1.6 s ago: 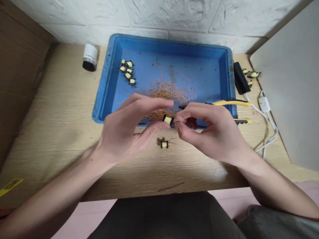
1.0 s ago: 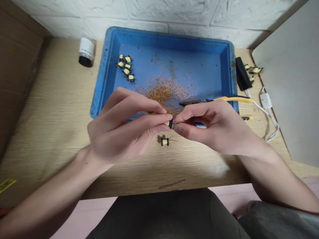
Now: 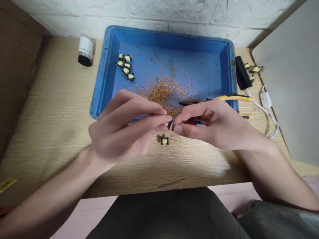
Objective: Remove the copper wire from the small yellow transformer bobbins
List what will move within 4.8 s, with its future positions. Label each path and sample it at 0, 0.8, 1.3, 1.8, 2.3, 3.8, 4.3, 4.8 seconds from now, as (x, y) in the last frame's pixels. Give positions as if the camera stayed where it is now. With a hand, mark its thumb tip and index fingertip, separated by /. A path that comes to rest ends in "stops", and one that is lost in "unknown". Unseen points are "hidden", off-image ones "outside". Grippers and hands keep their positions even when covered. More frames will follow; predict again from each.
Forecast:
small yellow and black transformer bobbin: (168, 124) (170, 126) (170, 127) (171, 120) (169, 121) (173, 116) stops
left hand: (163, 121)/(169, 121) (163, 123)/(175, 121) (161, 127)/(185, 120) (164, 115)/(177, 112) (166, 116)/(171, 121) (166, 119)/(176, 115) (164, 124)/(177, 122) (169, 114)/(174, 116)
right hand: (173, 133)/(170, 138) (172, 134)/(172, 138) (174, 133)/(174, 137) (174, 123)/(182, 133) (175, 122)/(176, 133) (180, 115)/(178, 125) (177, 125)/(175, 128) (180, 118)/(180, 126)

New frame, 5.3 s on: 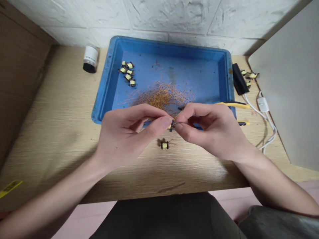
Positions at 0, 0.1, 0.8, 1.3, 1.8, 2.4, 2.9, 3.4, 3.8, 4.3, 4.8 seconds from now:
small yellow and black transformer bobbin: (171, 126) (172, 126) (173, 126) (173, 123) (175, 124) (177, 126) (178, 127) (175, 127) (177, 128) (174, 127) (175, 128)
left hand: (171, 118)/(172, 125) (170, 119)/(173, 126) (171, 126)/(177, 125) (171, 122)/(175, 121) (169, 124)/(177, 121) (174, 126)/(182, 126) (175, 127)/(183, 128) (174, 128)/(180, 124) (174, 127)/(178, 126) (173, 130)/(183, 122) (173, 127)/(183, 123)
right hand: (176, 129)/(179, 134) (176, 131)/(181, 134) (181, 128)/(190, 135) (184, 127)/(189, 135) (181, 126)/(188, 132) (178, 131)/(187, 133) (180, 132)/(187, 134) (179, 134)/(186, 135) (180, 134)/(188, 136) (180, 135)/(189, 140) (179, 132)/(190, 139)

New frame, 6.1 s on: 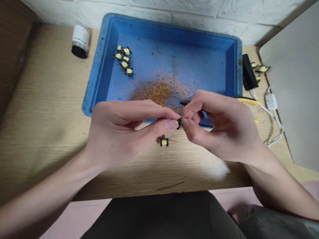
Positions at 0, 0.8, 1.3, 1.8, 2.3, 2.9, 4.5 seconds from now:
small yellow and black transformer bobbin: (177, 123) (175, 122) (174, 119) (175, 117) (177, 118) (178, 119) (179, 124)
left hand: (172, 120)/(181, 120) (173, 121)/(179, 120) (172, 123)/(181, 116) (171, 115)/(175, 113) (173, 119)/(175, 117) (171, 120)/(177, 117) (174, 124)/(176, 121)
right hand: (181, 124)/(192, 132) (182, 118)/(190, 131) (182, 119)/(188, 127) (184, 120)/(188, 127) (187, 123)/(189, 131) (181, 124)/(190, 129) (180, 130)/(190, 133)

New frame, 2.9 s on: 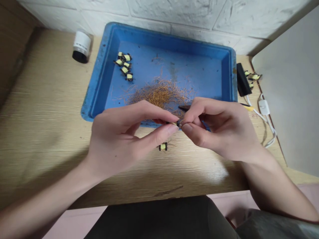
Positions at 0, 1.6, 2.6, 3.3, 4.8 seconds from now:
small yellow and black transformer bobbin: (177, 124) (178, 129) (174, 124) (169, 120) (167, 121)
left hand: (170, 125)/(176, 122) (173, 129)/(176, 126) (172, 122)/(177, 123) (171, 121)/(168, 116) (171, 120)/(169, 118)
right hand: (180, 129)/(189, 134) (179, 135)/(189, 138) (181, 121)/(184, 129) (188, 124)/(186, 127) (187, 130)/(175, 126)

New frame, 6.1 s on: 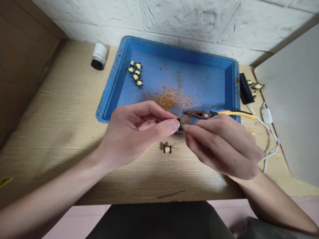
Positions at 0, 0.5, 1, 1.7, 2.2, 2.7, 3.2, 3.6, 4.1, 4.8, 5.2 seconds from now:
small yellow and black transformer bobbin: (178, 124) (180, 124) (180, 129) (175, 122) (175, 121) (175, 124) (176, 126) (177, 127) (178, 132) (177, 132) (175, 126)
left hand: (178, 123)/(174, 125) (183, 127)/(184, 122) (180, 131)/(179, 146) (177, 124)/(177, 137) (172, 122)/(166, 139) (175, 125)/(168, 140) (175, 128)/(173, 138) (177, 129)/(175, 141) (177, 132)/(173, 146) (177, 133)/(180, 145) (174, 128)/(170, 147)
right hand: (186, 134)/(182, 130) (187, 131)/(182, 136) (185, 135)/(184, 142) (185, 132)/(181, 135) (188, 133)/(182, 131) (185, 130)/(180, 134) (186, 129)/(185, 139) (185, 131)/(189, 143) (183, 133)/(188, 145) (183, 133)/(189, 145) (179, 135)/(184, 134)

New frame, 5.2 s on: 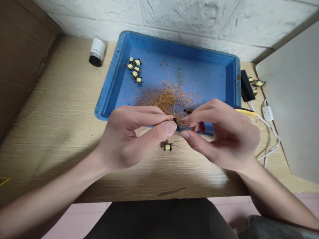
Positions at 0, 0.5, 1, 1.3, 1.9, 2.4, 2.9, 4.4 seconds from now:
small yellow and black transformer bobbin: (175, 123) (178, 128) (179, 130) (178, 131) (177, 123) (175, 121) (175, 121) (178, 125)
left hand: (175, 125)/(171, 144) (174, 130)/(162, 154) (175, 131)/(165, 157) (176, 131)/(173, 153) (172, 125)/(177, 137) (174, 122)/(173, 136) (174, 122)/(169, 141) (175, 126)/(172, 143)
right hand: (180, 132)/(184, 131) (181, 131)/(182, 142) (185, 134)/(181, 144) (187, 135)/(180, 144) (186, 130)/(181, 131) (187, 129)/(182, 133) (188, 129)/(183, 133) (186, 129)/(183, 138)

